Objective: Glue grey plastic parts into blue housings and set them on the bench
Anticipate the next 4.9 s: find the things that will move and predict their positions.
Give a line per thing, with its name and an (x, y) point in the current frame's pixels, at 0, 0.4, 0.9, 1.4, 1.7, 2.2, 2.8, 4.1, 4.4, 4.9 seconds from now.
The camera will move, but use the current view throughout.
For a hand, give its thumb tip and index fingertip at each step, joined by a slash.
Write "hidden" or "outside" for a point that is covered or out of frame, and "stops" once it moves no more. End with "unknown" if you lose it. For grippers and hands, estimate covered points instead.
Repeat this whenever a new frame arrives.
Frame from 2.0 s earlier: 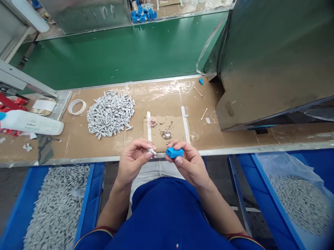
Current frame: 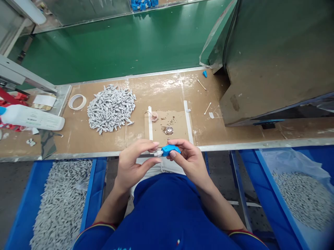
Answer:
blue plastic housing: (170, 149) (170, 148) (186, 141) (203, 132) (203, 133) (203, 133) (202, 133) (192, 139) (194, 142) (192, 146)
small grey plastic part: (159, 153) (158, 150) (151, 145) (161, 129) (171, 128) (171, 127) (172, 124) (184, 137) (183, 142) (181, 149)
left hand: (161, 160)/(161, 147) (160, 153)/(161, 149) (151, 145)/(150, 146) (162, 131)/(161, 132) (170, 127)/(168, 129) (171, 127)/(167, 129) (172, 123)/(168, 126) (186, 136)/(183, 139) (187, 143)/(185, 144) (182, 151)/(183, 150)
right hand: (170, 151)/(169, 144) (169, 150)/(169, 142) (185, 143)/(185, 136) (203, 132)/(204, 129) (203, 133)/(203, 129) (204, 134)/(202, 129) (203, 132)/(199, 130) (193, 139)/(190, 135) (194, 145)/(192, 138) (189, 149)/(195, 137)

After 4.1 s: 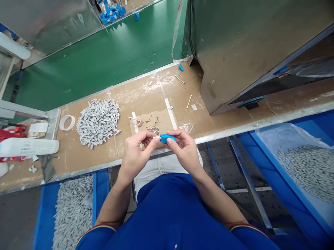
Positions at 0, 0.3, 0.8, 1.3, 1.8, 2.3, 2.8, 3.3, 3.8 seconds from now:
blue plastic housing: (167, 139) (167, 142) (169, 145) (167, 149) (169, 146) (169, 150) (167, 149) (173, 144) (161, 140)
small grey plastic part: (158, 139) (157, 144) (157, 150) (156, 154) (162, 156) (166, 165) (163, 161) (180, 159) (165, 137)
left hand: (159, 138)/(158, 140) (159, 145)/(159, 145) (154, 154)/(156, 153) (150, 159)/(152, 159) (152, 173)/(151, 159) (159, 183)/(154, 154) (155, 165)/(153, 151) (159, 167)/(158, 153) (151, 144)/(149, 141)
right hand: (167, 139)/(167, 135) (167, 145)/(164, 139) (162, 150)/(162, 138) (158, 155)/(157, 144) (159, 155)/(155, 142) (158, 154)/(155, 146) (155, 150)/(153, 146) (163, 144)/(160, 139) (157, 144)/(152, 144)

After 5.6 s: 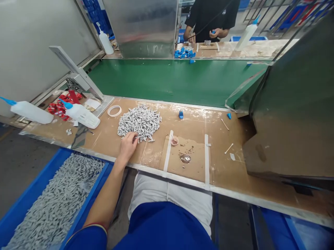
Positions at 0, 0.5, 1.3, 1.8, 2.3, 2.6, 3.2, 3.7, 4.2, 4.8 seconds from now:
blue plastic housing: hidden (234, 191) (198, 185) (203, 185) (207, 188) (205, 189) (203, 188) (202, 187) (200, 188) (197, 191)
small grey plastic part: hidden (148, 147) (173, 166) (177, 170) (181, 176) (182, 179) (179, 177) (178, 176) (182, 181) (188, 188)
left hand: (137, 138)/(139, 137) (149, 146)/(148, 143) (173, 165)/(172, 164) (179, 172)/(176, 167) (184, 179)/(178, 173) (184, 181)/(178, 176) (180, 177)/(175, 174) (178, 173)/(177, 173) (183, 183)/(183, 178) (189, 193)/(190, 190)

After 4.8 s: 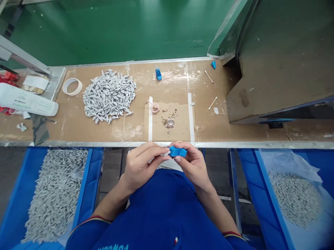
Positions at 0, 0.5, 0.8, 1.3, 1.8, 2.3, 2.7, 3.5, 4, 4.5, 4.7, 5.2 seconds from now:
blue plastic housing: (177, 152) (181, 148) (196, 138) (190, 142) (187, 140) (181, 138) (174, 139) (173, 149) (175, 149) (174, 152) (175, 151) (181, 155)
small grey plastic part: (167, 153) (165, 149) (168, 122) (178, 121) (179, 119) (177, 115) (185, 130) (183, 144) (179, 145) (172, 148) (171, 148) (171, 154)
left hand: (169, 157)/(169, 154) (165, 152)/(166, 149) (168, 125)/(168, 124) (178, 120)/(174, 121) (177, 118)/(174, 119) (176, 116)/(173, 115) (181, 130)/(177, 128) (180, 146)/(179, 148) (176, 149)/(176, 148) (174, 149)/(168, 154) (171, 152)/(168, 154) (170, 154)/(169, 159)
right hand: (174, 157)/(175, 147) (179, 152)/(181, 143) (197, 141)/(199, 132) (203, 142)/(201, 135) (203, 142)/(201, 134) (199, 140)/(195, 133) (191, 141)/(186, 131) (183, 150)/(183, 141) (181, 152)/(182, 142) (177, 154)/(176, 145) (176, 153)/(175, 145) (180, 161)/(178, 151)

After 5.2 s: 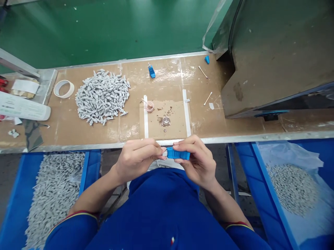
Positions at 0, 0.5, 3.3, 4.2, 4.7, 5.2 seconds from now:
blue plastic housing: (178, 153) (174, 152) (142, 69) stops
small grey plastic part: (164, 153) (162, 152) (139, 64) stops
blue plastic housing: hidden hidden (223, 138) (201, 125) (193, 134) (188, 139)
small grey plastic part: hidden hidden (118, 126) (119, 130) (137, 135) (147, 136)
left hand: (164, 152)/(164, 158) (163, 151)/(161, 157) (118, 124)/(118, 122) (118, 130)/(120, 126) (139, 133)/(137, 133) (150, 138)/(147, 134)
right hand: (175, 159)/(172, 149) (171, 157)/(168, 148) (212, 140)/(218, 134) (196, 129)/(196, 124) (187, 138)/(187, 132) (181, 143)/(181, 137)

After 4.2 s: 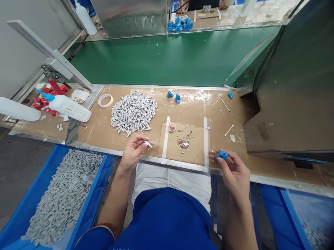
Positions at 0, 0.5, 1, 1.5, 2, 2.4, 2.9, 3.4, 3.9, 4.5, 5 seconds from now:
blue plastic housing: (222, 155) (216, 163) (211, 167) (209, 166) (208, 163) (218, 162) (217, 163) (215, 161) (214, 164) (210, 165) (204, 167)
small grey plastic part: (148, 144) (164, 153) (174, 156) (171, 157) (175, 152) (186, 142) (191, 140) (194, 143) (206, 161) (205, 166) (195, 166)
left hand: (149, 144)/(147, 140) (167, 151)/(163, 150) (177, 158)/(173, 154) (173, 160)/(170, 155) (175, 152)/(177, 151) (186, 142)/(186, 142) (191, 140)/(187, 142) (194, 144)/(195, 144) (202, 161)/(208, 160) (202, 165)/(206, 168) (193, 165)/(195, 170)
right hand: (217, 158)/(218, 153) (209, 165)/(209, 159) (202, 169)/(203, 163) (201, 169)/(201, 161) (203, 166)/(202, 155) (211, 163)/(210, 155) (213, 163)/(212, 158) (211, 161)/(211, 156) (207, 165)/(208, 158) (208, 166)/(203, 159) (205, 167)/(197, 165)

